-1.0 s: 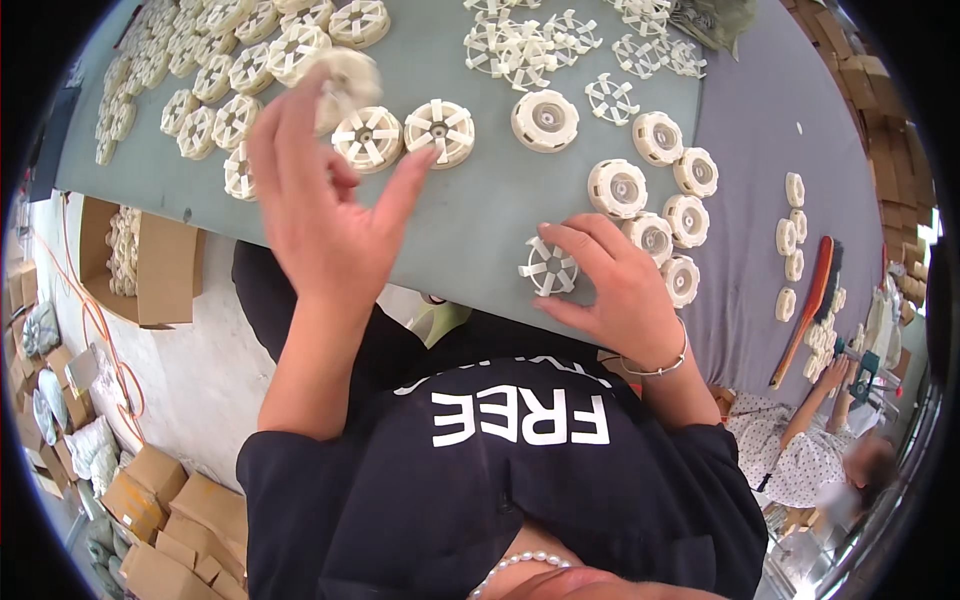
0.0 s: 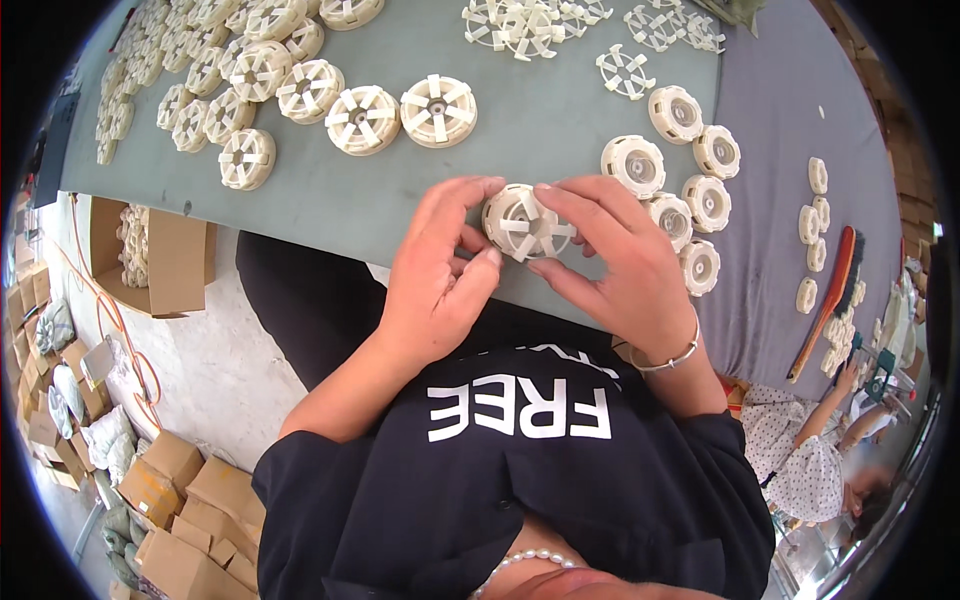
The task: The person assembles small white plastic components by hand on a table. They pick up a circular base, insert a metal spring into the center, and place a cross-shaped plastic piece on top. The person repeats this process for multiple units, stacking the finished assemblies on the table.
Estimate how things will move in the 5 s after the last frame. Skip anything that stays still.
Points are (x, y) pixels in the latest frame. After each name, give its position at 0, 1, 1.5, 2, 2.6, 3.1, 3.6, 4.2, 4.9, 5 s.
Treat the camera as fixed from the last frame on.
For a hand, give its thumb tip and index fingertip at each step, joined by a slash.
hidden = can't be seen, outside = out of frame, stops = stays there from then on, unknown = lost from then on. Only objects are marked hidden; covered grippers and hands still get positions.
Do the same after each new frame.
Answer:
round white plastic base: (518, 222) (330, 22) (362, 48) stops
white spoked plastic cap: (533, 223) (332, 17) (361, 44) stops
round white plastic base: (633, 165) (633, 165) (523, 210) (510, 220) (505, 223) hidden hidden hidden hidden hidden
white spoked plastic cap: (622, 70) (632, 65) (564, 277) (583, 259) (503, 222) hidden hidden hidden hidden hidden
round white plastic base: (675, 114) (675, 114) (675, 114) (675, 114) (675, 114) (612, 129) (537, 189) (529, 192) (538, 201) (539, 201)
white spoked plastic cap: (651, 26) (651, 26) (651, 26) (651, 26) (651, 26) (651, 26) (630, 77) (611, 121) (539, 200) (536, 200)
left hand: (501, 253)/(495, 183) (585, 202)/(588, 113) (522, 258)/(530, 174) (513, 254)/(510, 194) (520, 256)/(500, 166) (508, 200)/(481, 94) (548, 242)/(538, 155) (542, 246)/(519, 151) (525, 229)/(518, 152) (540, 233)/(534, 146)
right hand: (543, 263)/(543, 194) (632, 81)/(630, 60) (576, 277)/(582, 256) (593, 297)/(589, 231) (542, 247)/(505, 187) (617, 171)/(606, 105) (647, 91)/(641, 84) (626, 156)/(608, 96) (562, 247)/(537, 184) (558, 236)/(533, 168)

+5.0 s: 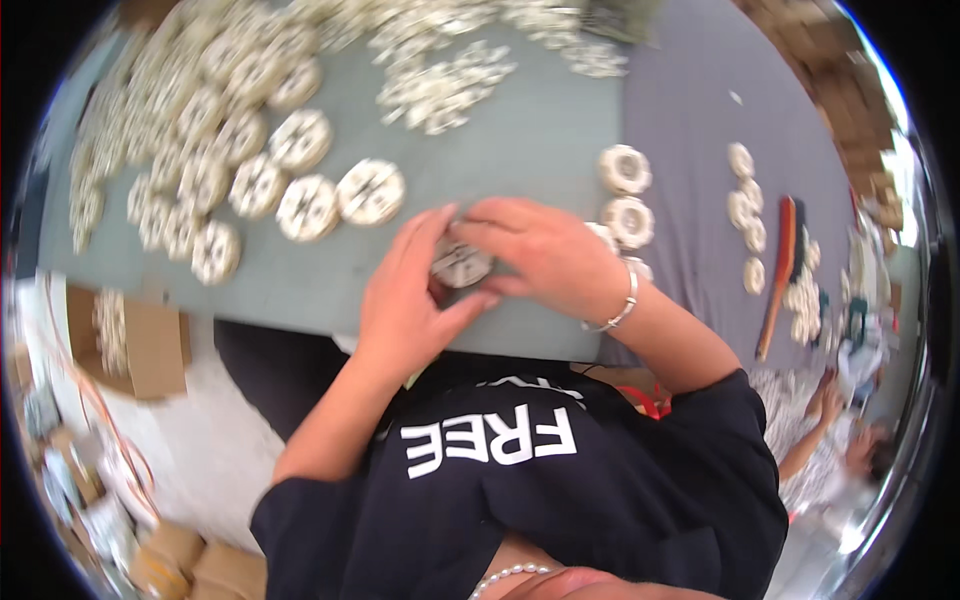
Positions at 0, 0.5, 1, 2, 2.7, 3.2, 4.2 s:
round white plastic base: (624, 169) (541, 189) (484, 255) (469, 255) hidden hidden hidden
white spoked plastic cap: hidden (587, 59) (575, 119) (471, 255) hidden hidden hidden
round white plastic base: (595, 244) (595, 244) (595, 244) (595, 244) (595, 244) (569, 254) (553, 258)
white spoked plastic cap: hidden hidden hidden (594, 121) (647, 141) (657, 160) (561, 254)
left hand: (477, 283)/(458, 207) (472, 253)/(441, 167) (492, 293)/(490, 220) (477, 279)/(454, 221) (521, 283)/(544, 211) (551, 284)/(569, 222) (536, 279)/(535, 230)
right hand: (494, 283)/(459, 227) (556, 183)/(559, 145) (578, 125)/(577, 137) (511, 281)/(470, 235) (623, 146)/(627, 159) (648, 179)/(656, 139) (561, 288)/(555, 232)

